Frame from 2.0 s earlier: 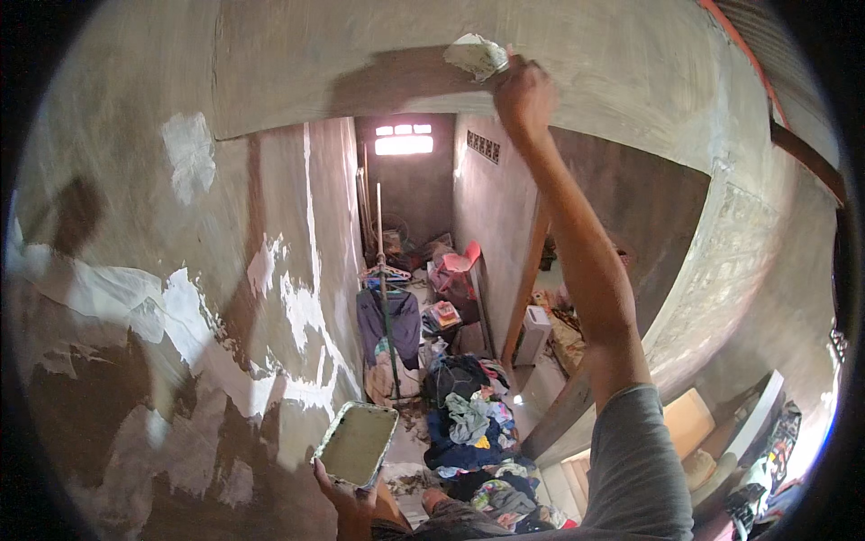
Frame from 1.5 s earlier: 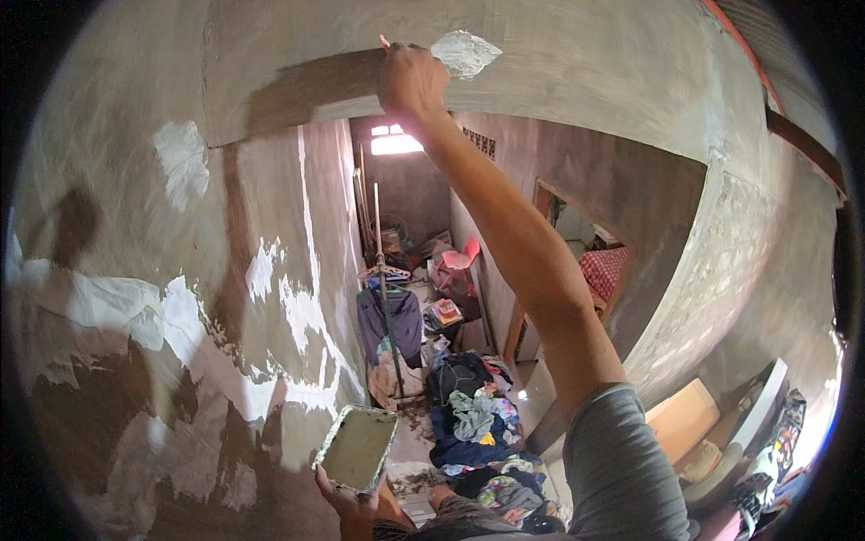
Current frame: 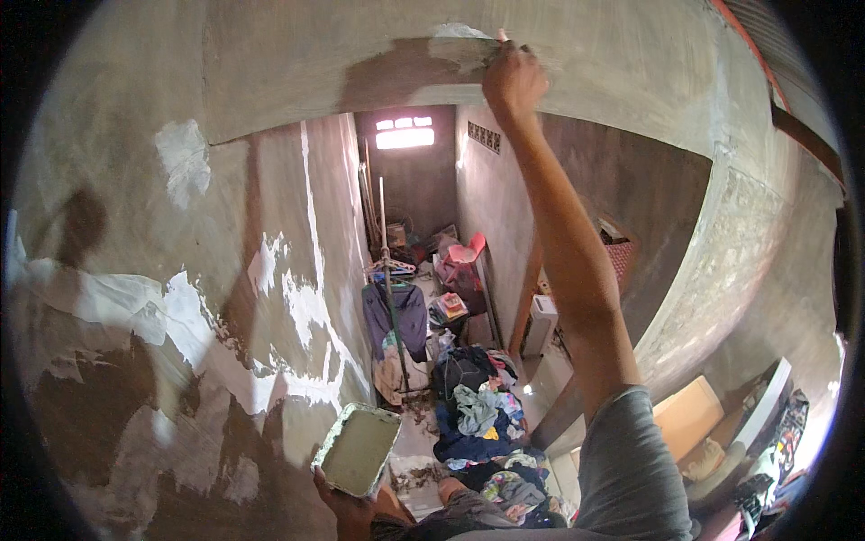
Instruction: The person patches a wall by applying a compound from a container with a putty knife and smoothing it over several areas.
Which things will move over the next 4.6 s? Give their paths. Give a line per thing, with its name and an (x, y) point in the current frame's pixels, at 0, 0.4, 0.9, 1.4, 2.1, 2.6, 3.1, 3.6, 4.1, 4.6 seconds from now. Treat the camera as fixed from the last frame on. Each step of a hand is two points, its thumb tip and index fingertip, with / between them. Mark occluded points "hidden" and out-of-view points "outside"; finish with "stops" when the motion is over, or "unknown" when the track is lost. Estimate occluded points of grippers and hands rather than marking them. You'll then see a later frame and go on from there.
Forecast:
rectangular tub of wall compound: (357, 449) (359, 450) (358, 454) (361, 453) (347, 470) (326, 503) (326, 497) (361, 494) stops
wide putty knife with orange grip: (470, 54) (448, 54) (444, 37) (429, 63) (358, 264) (452, 422) (482, 409) (441, 417) (418, 440) (409, 465)
left hand: (312, 472)/(335, 448) (311, 476)/(335, 451) (314, 475)/(339, 452) (316, 472)/(343, 449) (302, 493)/(323, 468) (283, 526)/(302, 506) (288, 524)/(302, 503) (312, 519)/(331, 499) (319, 517)/(340, 492) (325, 522)/(343, 497)
right hand: (490, 55)/(494, 40) (445, 69)/(444, 48) (446, 48)/(440, 24) (434, 85)/(430, 64) (368, 273)/(369, 268) (474, 428)/(465, 422) (503, 424)/(497, 416) (457, 435)/(462, 440) (436, 454)/(436, 453) (432, 470)/(419, 462)

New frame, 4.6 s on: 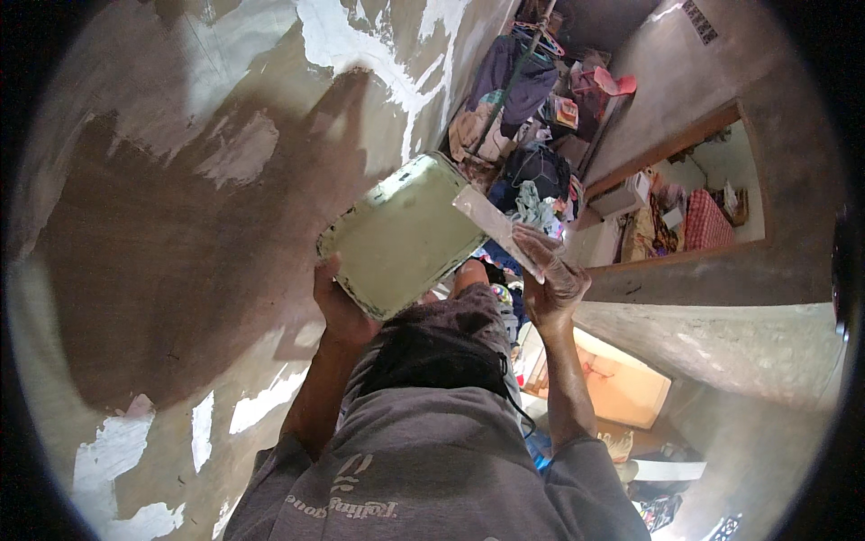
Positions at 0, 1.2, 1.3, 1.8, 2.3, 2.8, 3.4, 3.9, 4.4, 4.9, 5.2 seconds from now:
rectangular tub of wall compound: (403, 235) (405, 236) (407, 234) (413, 235) (406, 222) (417, 229) (426, 222) (439, 225) (443, 238) (439, 231) (429, 223)
wide putty knife with orange grip: (497, 230) (491, 239) (493, 233) (527, 206) (520, 224) (561, 197) (523, 196) (495, 190) (470, 179) (486, 178) (497, 166)
left hand: (328, 253)/(372, 225) (334, 257)/(378, 226) (334, 258)/(380, 225) (334, 258)/(380, 227) (333, 249)/(381, 217) (350, 256)/(389, 224) (387, 276)/(401, 241) (432, 303)/(430, 300) (435, 306)/(437, 299) (416, 291)/(410, 277) (387, 260)/(402, 233)
right hand: (517, 257)/(519, 236) (500, 285)/(513, 255) (505, 283)/(517, 252) (548, 239)/(548, 220) (544, 242)/(542, 233) (578, 220)/(576, 212) (527, 220)/(531, 212) (493, 208)/(498, 208) (474, 202)/(477, 211) (493, 202)/(507, 219) (515, 193)/(530, 200)

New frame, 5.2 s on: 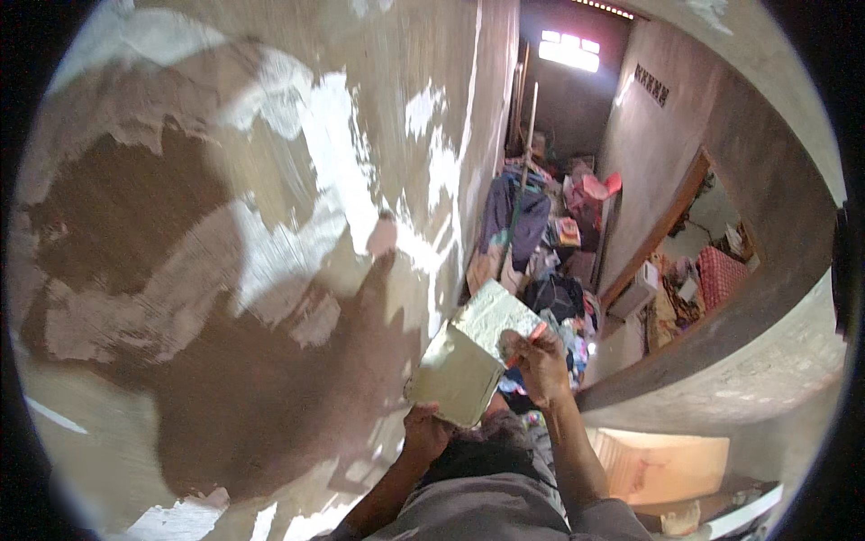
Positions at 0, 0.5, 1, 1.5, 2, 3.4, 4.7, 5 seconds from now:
rectangular tub of wall compound: (457, 372) (403, 393) (371, 416) (368, 425) (367, 436) (378, 429) stops
wide putty knife with orange grip: (499, 322) (486, 329) (463, 337) (434, 314) (414, 259) (416, 245) (416, 267) (416, 253)
left hand: (428, 403)/(437, 381) (352, 421)/(376, 389) (325, 439)/(349, 410) (322, 446)/(345, 421) (318, 456)/(340, 432) (335, 442)/(342, 425) (334, 444)/(343, 433) (341, 440)/(342, 432)
right hand: (515, 338)/(527, 341) (503, 351)/(497, 335) (478, 347)/(474, 340) (447, 325)/(451, 330) (418, 270)/(416, 273) (424, 247)/(425, 247) (421, 272)/(420, 274) (420, 254)/(418, 256)

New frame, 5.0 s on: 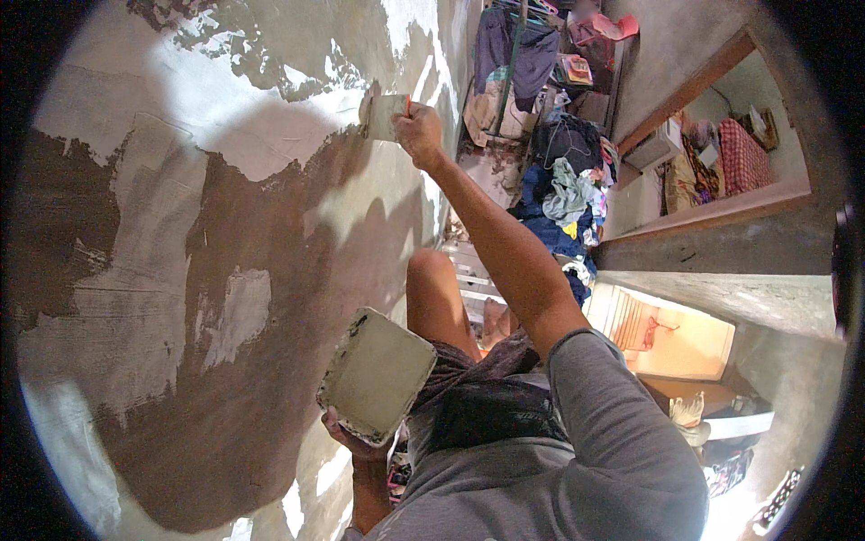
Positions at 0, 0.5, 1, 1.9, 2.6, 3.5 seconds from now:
rectangular tub of wall compound: (377, 376) (374, 380) (374, 386) (393, 341) (394, 348) (392, 349)
wide putty knife with orange grip: (389, 118) (370, 115) (340, 125) (470, 263) (461, 298) (516, 259)
left hand: (334, 411)/(337, 381) (331, 416)/(348, 380) (337, 427)/(344, 387) (346, 386)/(363, 335) (348, 390)/(368, 338) (346, 397)/(361, 343)
right hand: (395, 118)/(394, 121) (376, 116)/(373, 116) (352, 136)/(355, 140) (495, 283)/(482, 276) (504, 321)/(479, 306) (551, 273)/(542, 262)

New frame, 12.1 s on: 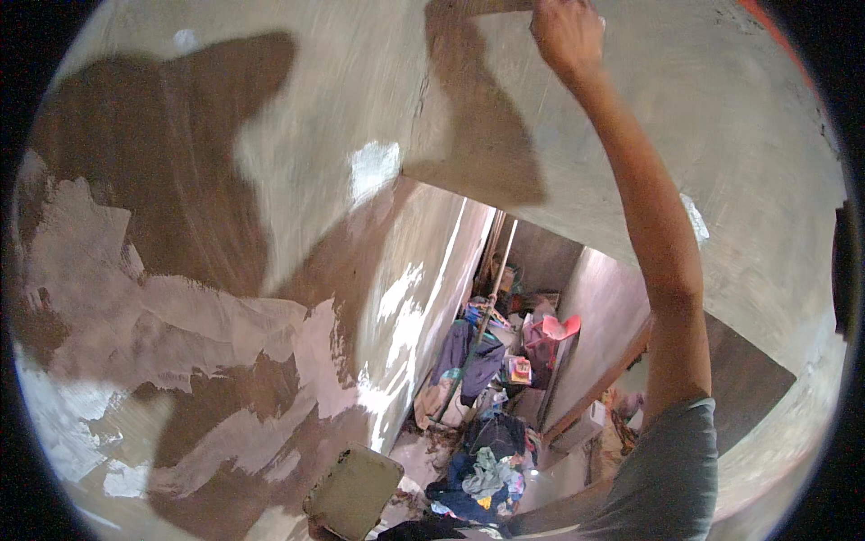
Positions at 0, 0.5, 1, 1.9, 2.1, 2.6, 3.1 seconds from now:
rectangular tub of wall compound: hidden hidden (358, 481) (344, 499) (337, 515) (362, 521) (361, 522)
wide putty knife with orange grip: hidden (425, 116) (418, 348) (428, 449) (434, 453) (432, 491) (410, 509)
right hand: (538, 3)/outside (429, 146)/(408, 123) (435, 347)/(433, 341) (444, 444)/(447, 439) (448, 457)/(447, 451) (456, 495)/(450, 488) (426, 533)/(421, 528)

